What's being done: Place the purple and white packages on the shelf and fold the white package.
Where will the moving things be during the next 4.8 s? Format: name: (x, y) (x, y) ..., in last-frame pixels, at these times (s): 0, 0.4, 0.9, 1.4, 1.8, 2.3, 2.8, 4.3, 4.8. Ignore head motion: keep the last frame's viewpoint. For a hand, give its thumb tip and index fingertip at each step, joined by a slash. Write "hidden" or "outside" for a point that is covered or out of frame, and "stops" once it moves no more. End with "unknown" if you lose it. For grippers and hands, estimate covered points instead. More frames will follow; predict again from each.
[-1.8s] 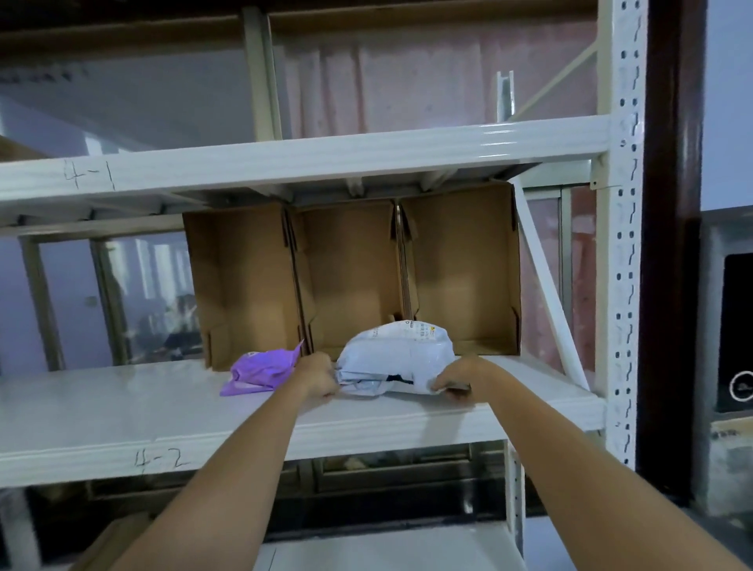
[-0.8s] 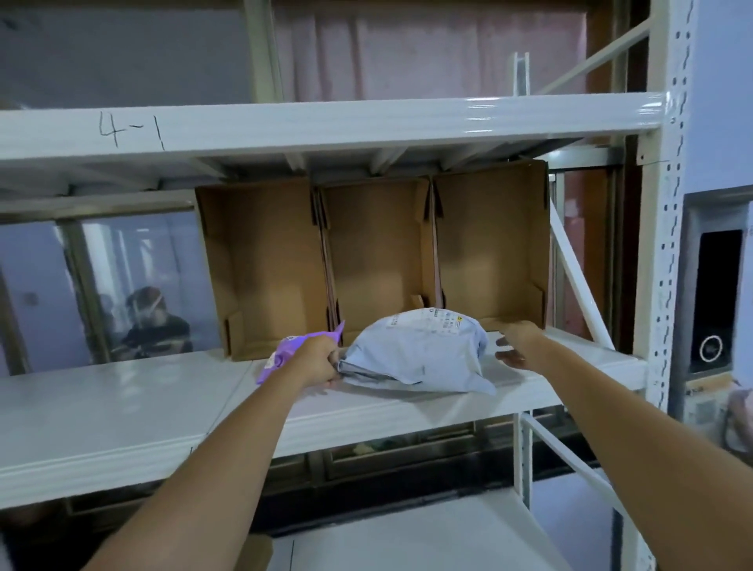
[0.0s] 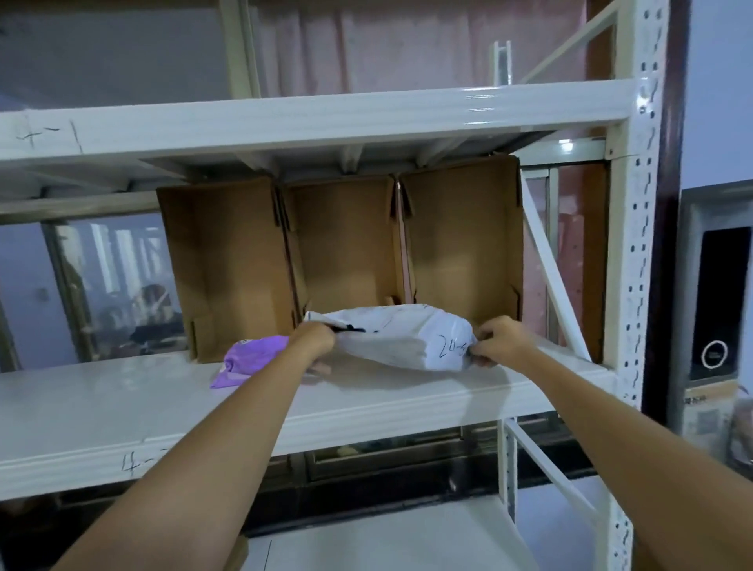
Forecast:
white plastic mailer package: (394, 337) (405, 351) (384, 364) (356, 366) (382, 364) (390, 365) (402, 370) stops
left hand: (326, 343)/(339, 343) (341, 328)/(347, 346) (324, 346)/(331, 338) (303, 337)/(315, 330) (317, 338)/(333, 334) (326, 345)/(327, 340) (374, 313)/(361, 320) (375, 332)/(386, 336) (376, 333)/(384, 337)
right hand: (475, 352)/(481, 356) (466, 365)/(474, 364) (458, 349)/(454, 354) (458, 318)/(455, 335) (440, 305)/(451, 322) (446, 316)/(453, 317) (390, 307)/(401, 307) (418, 329)/(421, 328) (418, 329)/(418, 330)

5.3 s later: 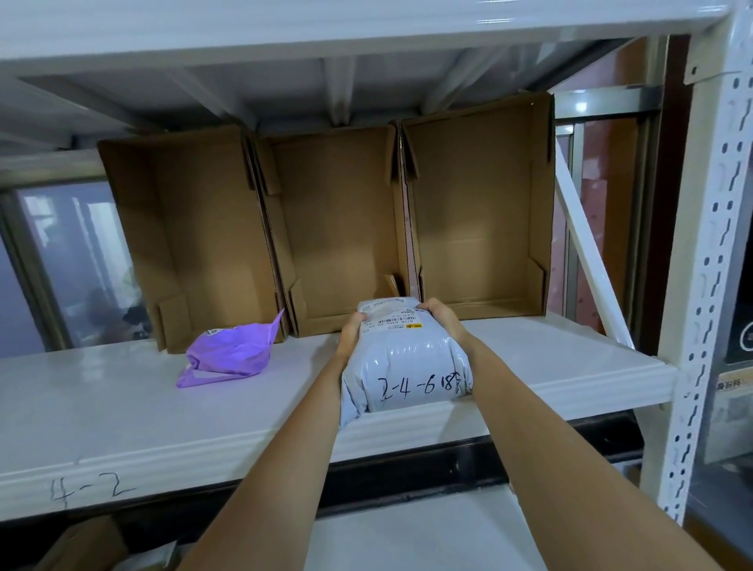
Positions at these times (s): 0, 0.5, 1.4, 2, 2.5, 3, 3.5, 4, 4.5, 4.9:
white plastic mailer package: (404, 359) (402, 359) (402, 352) (410, 344) (398, 368) (393, 363) (408, 371) (373, 357) (378, 352) (383, 349)
left hand: (366, 323)/(375, 325) (364, 323)/(371, 328) (392, 330)/(373, 309) (417, 334)/(419, 336) (332, 302)/(327, 306) (339, 327)/(348, 334) (314, 340)/(326, 352) (352, 323)/(366, 327) (360, 324)/(374, 337) (357, 319)/(369, 338)
right hand: (419, 313)/(421, 315) (421, 315)/(422, 317) (405, 320)/(417, 302) (466, 298)/(482, 299) (434, 328)/(429, 311) (442, 325)/(435, 329) (448, 301)/(448, 308) (394, 306)/(388, 312) (401, 312)/(391, 324) (408, 294)/(402, 314)

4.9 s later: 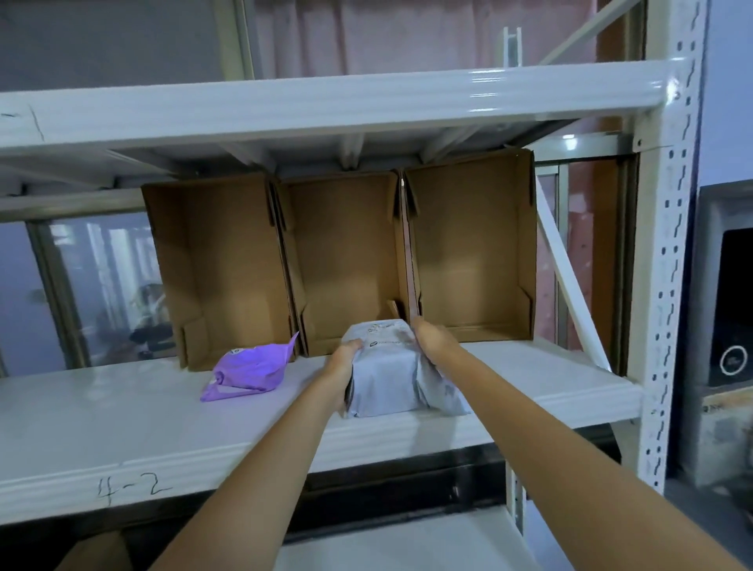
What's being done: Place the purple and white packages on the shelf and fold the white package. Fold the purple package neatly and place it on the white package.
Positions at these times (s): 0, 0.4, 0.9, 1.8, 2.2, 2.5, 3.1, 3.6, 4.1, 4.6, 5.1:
white plastic mailer package: (387, 369) (374, 372) (381, 379) (385, 377) (384, 376) (382, 367) (388, 362) (387, 373) (387, 370) (395, 368) (441, 362)
left hand: (364, 341)/(374, 358) (340, 394)/(345, 408) (340, 313)/(352, 330) (363, 333)/(381, 332) (356, 330)/(364, 334) (363, 314)/(367, 329) (397, 397)/(359, 340) (378, 330)/(386, 357) (378, 352)/(387, 367) (391, 342)/(400, 358) (437, 337)/(448, 356)
right hand: (409, 319)/(404, 337) (415, 339)/(406, 347) (416, 311)/(417, 318) (398, 334)/(391, 335) (402, 329)/(398, 334) (402, 324)/(403, 323) (396, 406)/(407, 370) (402, 319)/(406, 330) (402, 346)/(394, 350) (412, 340)/(406, 349) (456, 338)/(454, 349)

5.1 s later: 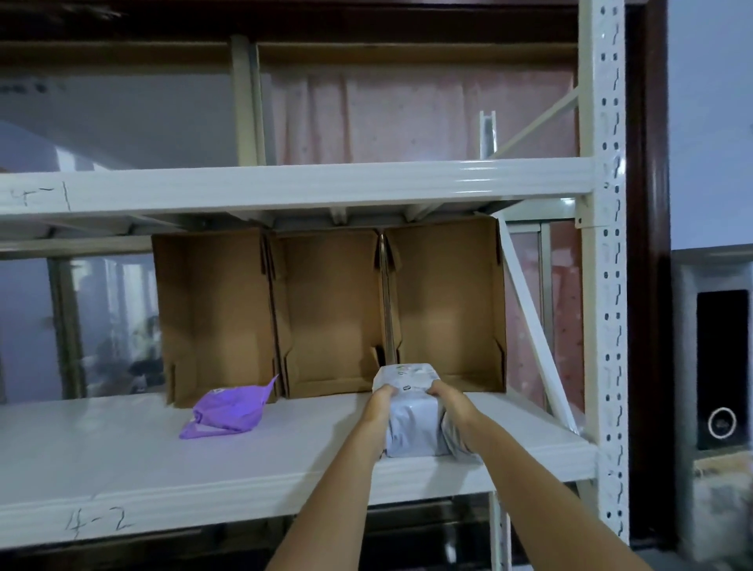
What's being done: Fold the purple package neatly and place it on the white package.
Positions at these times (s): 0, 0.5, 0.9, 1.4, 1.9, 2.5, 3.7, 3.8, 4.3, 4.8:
white plastic mailer package: (412, 411) (429, 411) stops
purple plastic mailer package: (227, 410) (227, 410) (207, 417) (227, 438) (213, 451) (247, 444) (261, 447) (260, 447) (260, 446) (261, 440)
left hand: (401, 387)/(412, 406) (273, 352)/(278, 359) (201, 430)/(200, 411) (193, 458)/(209, 439) (173, 467)/(171, 460) (213, 463)/(197, 451) (273, 427)/(274, 417) (271, 427)/(272, 422) (271, 437)/(268, 412) (267, 444)/(264, 413)
right hand: (418, 389)/(420, 399) (338, 380)/(346, 376) (261, 396)/(256, 382) (288, 409)/(293, 422) (289, 419)/(289, 429) (319, 410)/(320, 415) (271, 417)/(285, 418) (271, 418)/(284, 419) (265, 423)/(281, 411) (253, 445)/(280, 422)

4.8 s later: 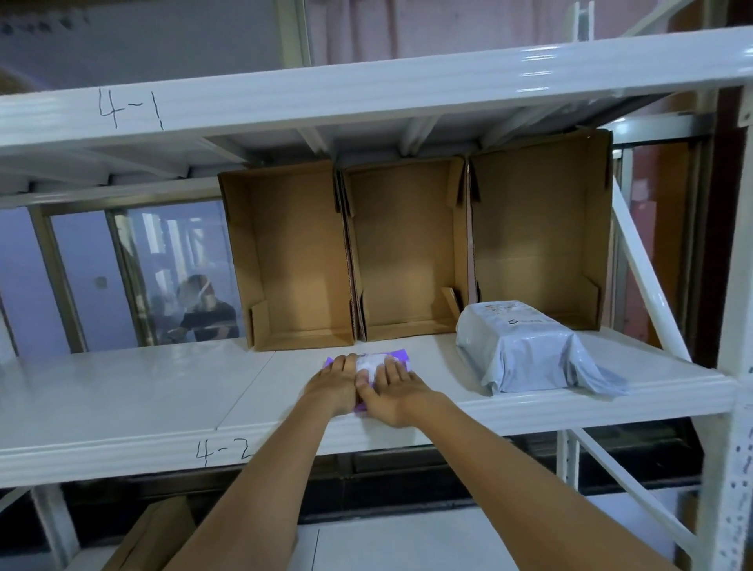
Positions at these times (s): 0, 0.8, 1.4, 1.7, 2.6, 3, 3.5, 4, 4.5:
purple plastic mailer package: (369, 376) (364, 382) (377, 389) (376, 391) (363, 388) (363, 386) (361, 390) (358, 387) (353, 393)
left hand: (365, 381)/(354, 353) (339, 357)/(336, 357) (363, 364)/(360, 357) (354, 374)/(355, 365) (376, 399)/(346, 368) (332, 363)/(327, 360) (375, 374)/(359, 357) (367, 391)/(331, 367) (351, 377)/(347, 384)
right hand: (358, 381)/(376, 360) (373, 367)/(384, 373) (367, 357)/(364, 356) (370, 357)/(368, 368) (369, 362)/(393, 356) (370, 365)/(408, 370) (362, 358)/(363, 358) (364, 363)/(369, 360) (370, 364)/(384, 373)

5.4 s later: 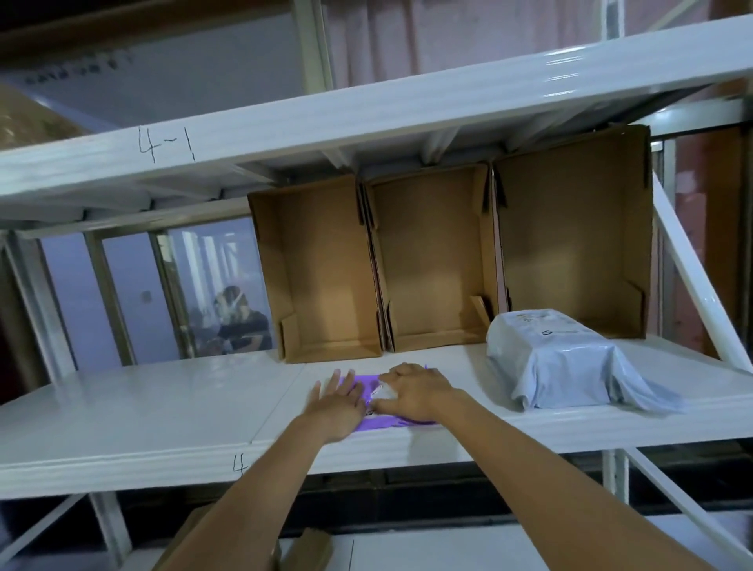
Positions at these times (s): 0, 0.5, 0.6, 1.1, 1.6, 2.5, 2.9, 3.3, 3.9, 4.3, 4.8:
purple plastic mailer package: (379, 403) (389, 393) (397, 386) (400, 385) (395, 390) (397, 392) (398, 391) (398, 393) (400, 383) (413, 394) (418, 389)
left hand: (363, 399)/(362, 379) (384, 395)/(391, 403) (382, 399)/(385, 391) (383, 409)/(371, 413) (375, 361)/(386, 370) (388, 371)/(383, 369) (387, 372)/(381, 370) (359, 358)/(371, 370) (385, 366)/(404, 370) (390, 379)/(405, 381) (410, 365)/(401, 351)
right hand: (371, 402)/(380, 373) (406, 387)/(405, 365) (393, 397)/(405, 366) (408, 409)/(420, 375) (391, 381)/(407, 375) (396, 372)/(405, 365) (399, 376)/(417, 364) (396, 356)/(410, 360) (411, 364)/(430, 377) (424, 361)/(424, 343) (404, 374)/(405, 345)

